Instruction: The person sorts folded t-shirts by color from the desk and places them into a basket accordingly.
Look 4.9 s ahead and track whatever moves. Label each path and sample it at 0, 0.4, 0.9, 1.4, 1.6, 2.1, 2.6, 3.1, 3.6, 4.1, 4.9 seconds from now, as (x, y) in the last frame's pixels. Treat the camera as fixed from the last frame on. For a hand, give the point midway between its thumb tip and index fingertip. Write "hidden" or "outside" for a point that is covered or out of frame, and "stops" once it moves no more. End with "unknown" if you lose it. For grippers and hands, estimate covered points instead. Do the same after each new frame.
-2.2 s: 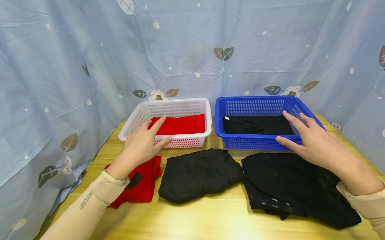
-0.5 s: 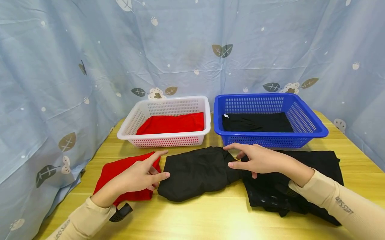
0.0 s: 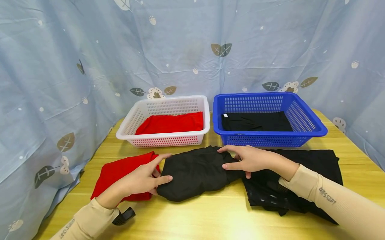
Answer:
plain black folded t-shirt: (199, 173) (199, 173) (198, 175) (198, 175) (199, 176) (198, 175) (198, 168) (204, 154) (215, 138) (231, 122) (250, 108)
left hand: (169, 168) (172, 168) (175, 172) (177, 173) (178, 174) (177, 173) (174, 164) (179, 148) (190, 131) (205, 114) (226, 100)
right hand: (219, 160) (217, 161) (216, 165) (215, 165) (215, 167) (215, 166) (217, 159) (226, 145) (239, 131) (254, 116) (271, 101)

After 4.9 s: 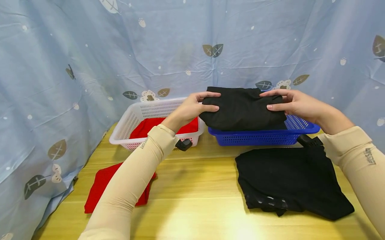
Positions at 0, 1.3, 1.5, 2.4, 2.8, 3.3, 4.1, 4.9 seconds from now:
plain black folded t-shirt: (242, 109) (252, 117) (252, 118) stops
left hand: (218, 101) (233, 116) (232, 117) (227, 123) (228, 122) (233, 117) (242, 131) (245, 155)
right hand: (264, 101) (266, 116) (267, 118) (270, 118) (268, 118) (270, 116) (295, 123) (316, 144)

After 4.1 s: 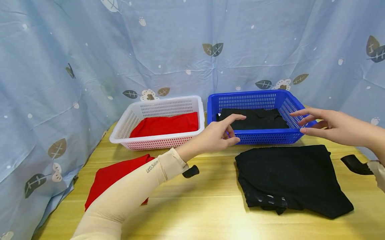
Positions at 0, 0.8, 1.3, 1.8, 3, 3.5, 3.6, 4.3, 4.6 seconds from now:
black folded t-shirt with white print: (288, 179) (288, 179) (288, 179) (289, 178) (285, 179) (275, 177) (272, 177) (263, 174) (261, 173)
left hand: (242, 130) (245, 153) (247, 164) (251, 172) (251, 172) (245, 168) (243, 167) (235, 168) (233, 167)
right hand: (294, 122) (316, 143) (320, 157) (320, 166) (305, 167) (292, 167) (290, 167) (278, 167) (277, 167)

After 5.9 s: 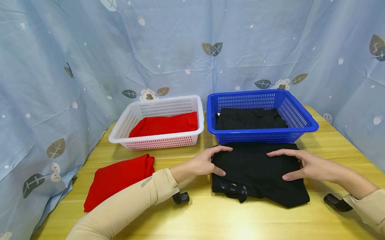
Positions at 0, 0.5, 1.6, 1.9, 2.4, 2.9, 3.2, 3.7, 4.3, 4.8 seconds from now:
black folded t-shirt with white print: (257, 172) (258, 173) (265, 167) (268, 165) (267, 149) (262, 124) (258, 114) (261, 95) (259, 97) (256, 111)
left hand: (228, 162) (229, 163) (230, 156) (232, 155) (231, 141) (229, 116) (229, 105) (232, 88) (233, 91) (230, 108)
right hand: (274, 165) (277, 164) (289, 157) (293, 156) (292, 142) (286, 117) (281, 105) (285, 82) (279, 85) (271, 105)

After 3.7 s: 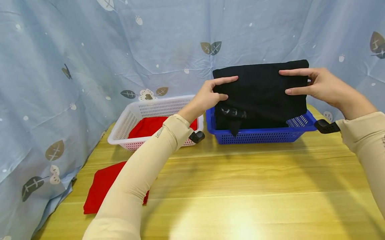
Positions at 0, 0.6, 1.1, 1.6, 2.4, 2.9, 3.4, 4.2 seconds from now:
black folded t-shirt with white print: (260, 95) (259, 96) (256, 110) (255, 112) (254, 113) stops
left hand: (231, 87) (232, 91) (229, 107) (229, 110) (226, 115) (227, 118) (224, 116) (195, 117)
right hand: (284, 81) (279, 84) (270, 104) (272, 107) (273, 112) (270, 113) (266, 109) (237, 110)

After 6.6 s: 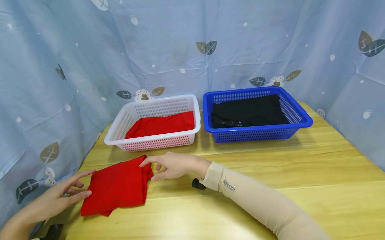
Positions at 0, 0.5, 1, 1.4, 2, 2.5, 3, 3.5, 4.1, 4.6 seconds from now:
red folded t-shirt: (118, 186) (118, 186) (122, 187) (132, 187) (145, 187) (150, 186) (152, 185) (151, 180) (149, 159) (151, 133)
left hand: (90, 181) (98, 184) (108, 185) (118, 185) (131, 184) (136, 182) (138, 181) (137, 175) (132, 156) (134, 131)
right hand: (144, 174) (135, 179) (136, 181) (143, 181) (157, 182) (162, 181) (162, 180) (163, 174) (162, 154) (164, 128)

